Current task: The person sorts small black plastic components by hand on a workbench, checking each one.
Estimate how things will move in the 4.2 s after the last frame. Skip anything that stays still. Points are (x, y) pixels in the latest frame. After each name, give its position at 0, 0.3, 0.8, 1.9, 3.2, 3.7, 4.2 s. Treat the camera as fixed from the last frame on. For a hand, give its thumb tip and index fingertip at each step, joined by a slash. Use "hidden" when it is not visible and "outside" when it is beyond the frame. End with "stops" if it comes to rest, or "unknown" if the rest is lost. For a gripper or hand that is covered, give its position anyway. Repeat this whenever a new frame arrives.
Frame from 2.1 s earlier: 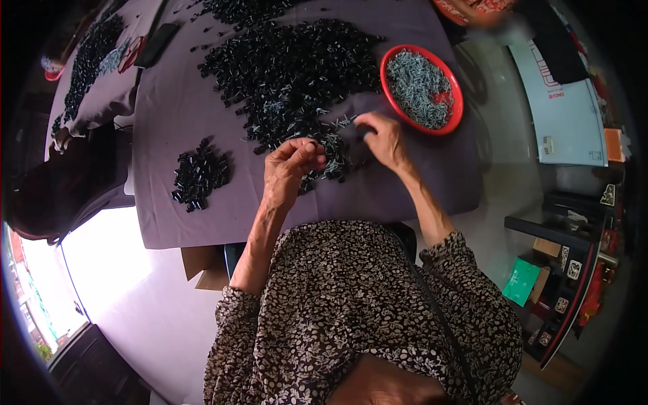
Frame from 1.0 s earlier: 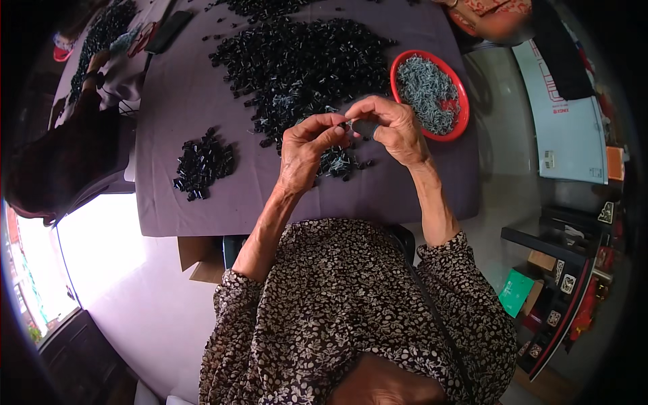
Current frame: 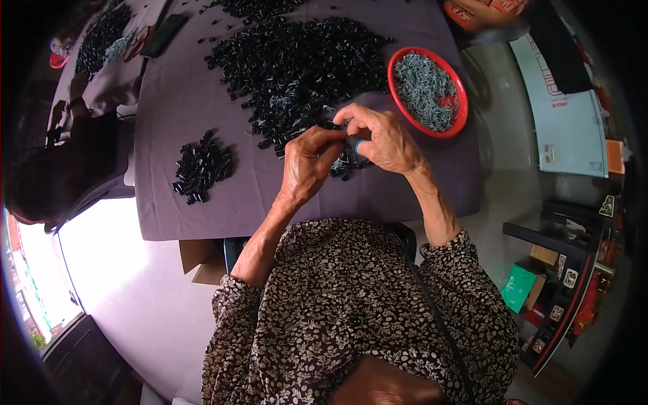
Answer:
small black plastic piece: (343, 140) (342, 155) (331, 142) (337, 125) (342, 120) stops
small black plastic piece: hidden hidden hidden (356, 97) (341, 106) (339, 105) (342, 114)
left hand: (336, 148)/(342, 138) (338, 161)/(342, 154) (327, 144)/(329, 139) (330, 128)/(334, 123) (340, 125)/(343, 118) stops
right hand: (363, 141)/(344, 123) (360, 156)/(344, 139) (361, 100)/(349, 93) (371, 107)/(352, 95) (386, 117)/(355, 102) (380, 111)/(353, 100) (382, 123)/(349, 107)

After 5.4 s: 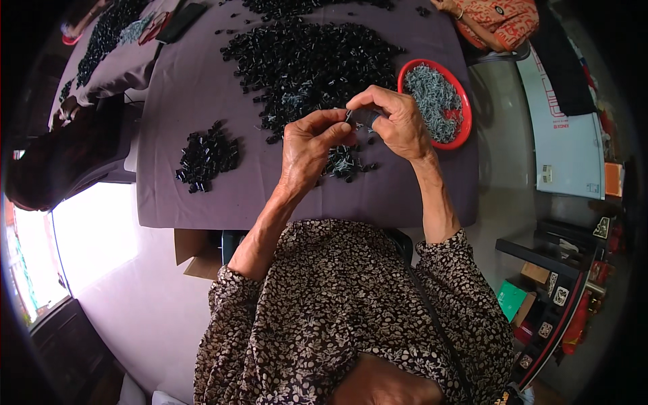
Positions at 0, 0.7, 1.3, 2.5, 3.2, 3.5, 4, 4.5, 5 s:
small black plastic piece: (347, 119) (351, 118) (352, 122) (351, 125) (353, 149) (352, 157) (350, 166) hidden hidden
left hand: (348, 124)/(349, 115) (348, 123)/(349, 115) (348, 123)/(350, 119) (344, 123)/(350, 129) (350, 144)/(354, 150) (348, 154)/(352, 158) (346, 164)/(349, 170) (236, 148)/(234, 141) (309, 137)/(307, 125)
right hand: (378, 118)/(355, 105) (380, 123)/(361, 107) (379, 124)/(359, 112) (361, 139)/(355, 119) (366, 157)/(362, 143) (361, 167)/(364, 158) (358, 173)/(365, 169) (375, 115)/(362, 106) (376, 127)/(364, 112)

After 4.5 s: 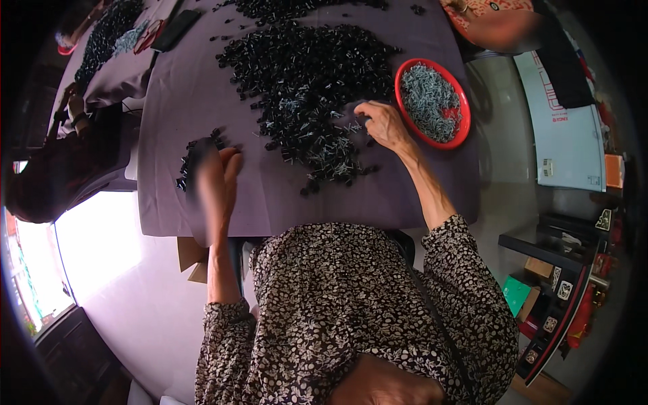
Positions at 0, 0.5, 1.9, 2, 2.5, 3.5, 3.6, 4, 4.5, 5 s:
small black plastic piece: hidden hidden (327, 138) (333, 133) (356, 125) (359, 146) (360, 145) (334, 141) (323, 132) (346, 123)
small black plastic piece: hidden hidden hidden hidden hidden hidden hidden hidden (346, 99) (353, 119)
left hand: (235, 156)/(234, 149) (307, 144)/(305, 132) (320, 140)/(321, 132) (328, 136)/(330, 129) (352, 129)/(355, 124) (356, 147)/(360, 147) (357, 148)/(360, 148) (328, 142)/(332, 139) (316, 134)/(319, 132) (340, 125)/(345, 122)
right hand: (372, 118)/(359, 110) (374, 131)/(361, 117) (359, 123)/(357, 118) (363, 117)/(363, 113) (368, 123)/(363, 118) (366, 148)/(366, 142) (367, 146)/(364, 139) (356, 102)/(348, 87) (362, 104)/(345, 94) (368, 124)/(355, 112)

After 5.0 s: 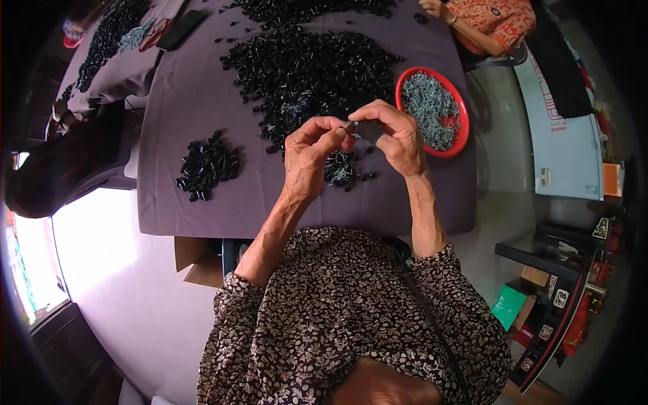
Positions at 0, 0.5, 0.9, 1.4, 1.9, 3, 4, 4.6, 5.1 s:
small black plastic piece: (346, 128) (355, 129) (357, 126) (358, 125) (354, 126) (356, 161) (359, 175) hidden hidden
small black plastic piece: (353, 124) (371, 116) (361, 120) (360, 121) (354, 123) hidden hidden hidden hidden
left hand: (341, 130)/(345, 127) (351, 133)/(353, 130) (352, 130)/(354, 127) (356, 131)/(357, 124) (347, 128)/(352, 127) (354, 162)/(355, 167) (358, 174)/(360, 178) (202, 162)/(199, 157) (205, 170)/(198, 162)
right hand: (368, 129)/(355, 117) (384, 118)/(372, 111) (374, 123)/(366, 113) (368, 127)/(362, 118) (372, 142)/(358, 108) (362, 168)/(367, 162) (368, 183)/(371, 177) (381, 132)/(371, 124) (372, 120)/(359, 114)

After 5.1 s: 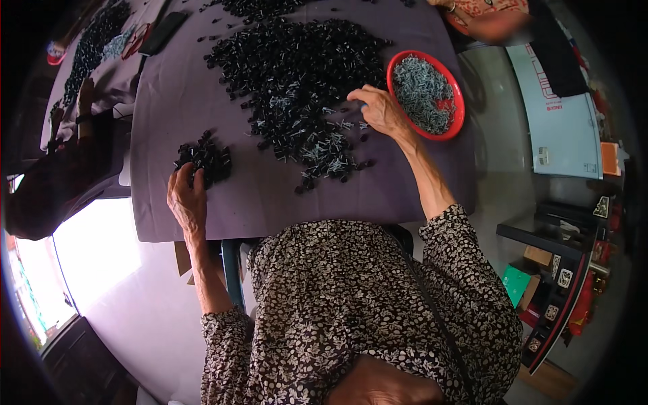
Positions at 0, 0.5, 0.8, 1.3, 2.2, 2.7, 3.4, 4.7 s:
small black plastic piece: hidden hidden hidden hidden (329, 151) (321, 151) (333, 138) (328, 144)
small grey metal spring: hidden hidden hidden hidden hidden (365, 119) (340, 137) hidden
left hand: (198, 172)/(190, 165) (227, 169)/(222, 161) (282, 179)/(281, 170) (318, 182)/(316, 171) (323, 152)/(324, 148) (316, 152)/(317, 146) (328, 140)/(332, 133) (326, 146)/(327, 141)
right hand: (365, 107)/(351, 101) (374, 96)/(359, 88) (369, 98)/(359, 95) (362, 100)/(356, 93) (391, 135)/(381, 122) (378, 124)/(371, 116) (368, 144)/(353, 132) (365, 115)/(361, 109)

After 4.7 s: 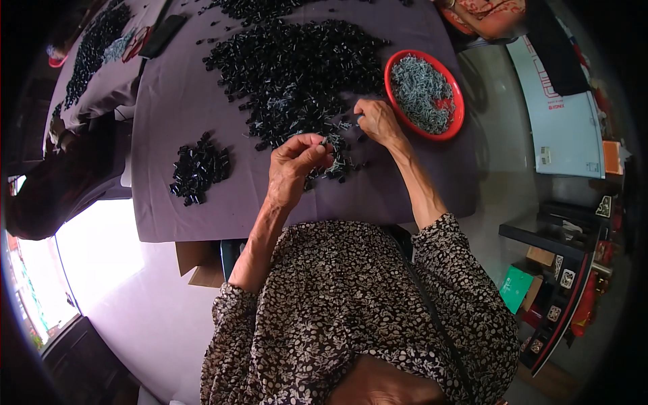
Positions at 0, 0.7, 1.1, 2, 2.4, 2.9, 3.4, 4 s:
small black plastic piece: (324, 145) (338, 117) (338, 120) (339, 120) (340, 119) (338, 119) (339, 122) (342, 128)
small black plastic piece: hidden (353, 106) (345, 115) (345, 111) (344, 114) (340, 115) (340, 120) hidden
left hand: (322, 148)/(323, 143) (336, 121)/(339, 112) (335, 125)/(336, 115) (337, 125)/(339, 117) (339, 126)/(339, 115) (337, 124)/(336, 117) (338, 124)/(338, 119) (337, 128)/(342, 130)
right hand: (363, 116)/(359, 110) (365, 107)/(356, 96) (375, 129)/(352, 107) (354, 109)/(345, 103) (354, 112)/(345, 106) (362, 117)/(345, 108) (363, 126)/(342, 112) (359, 137)/(348, 123)

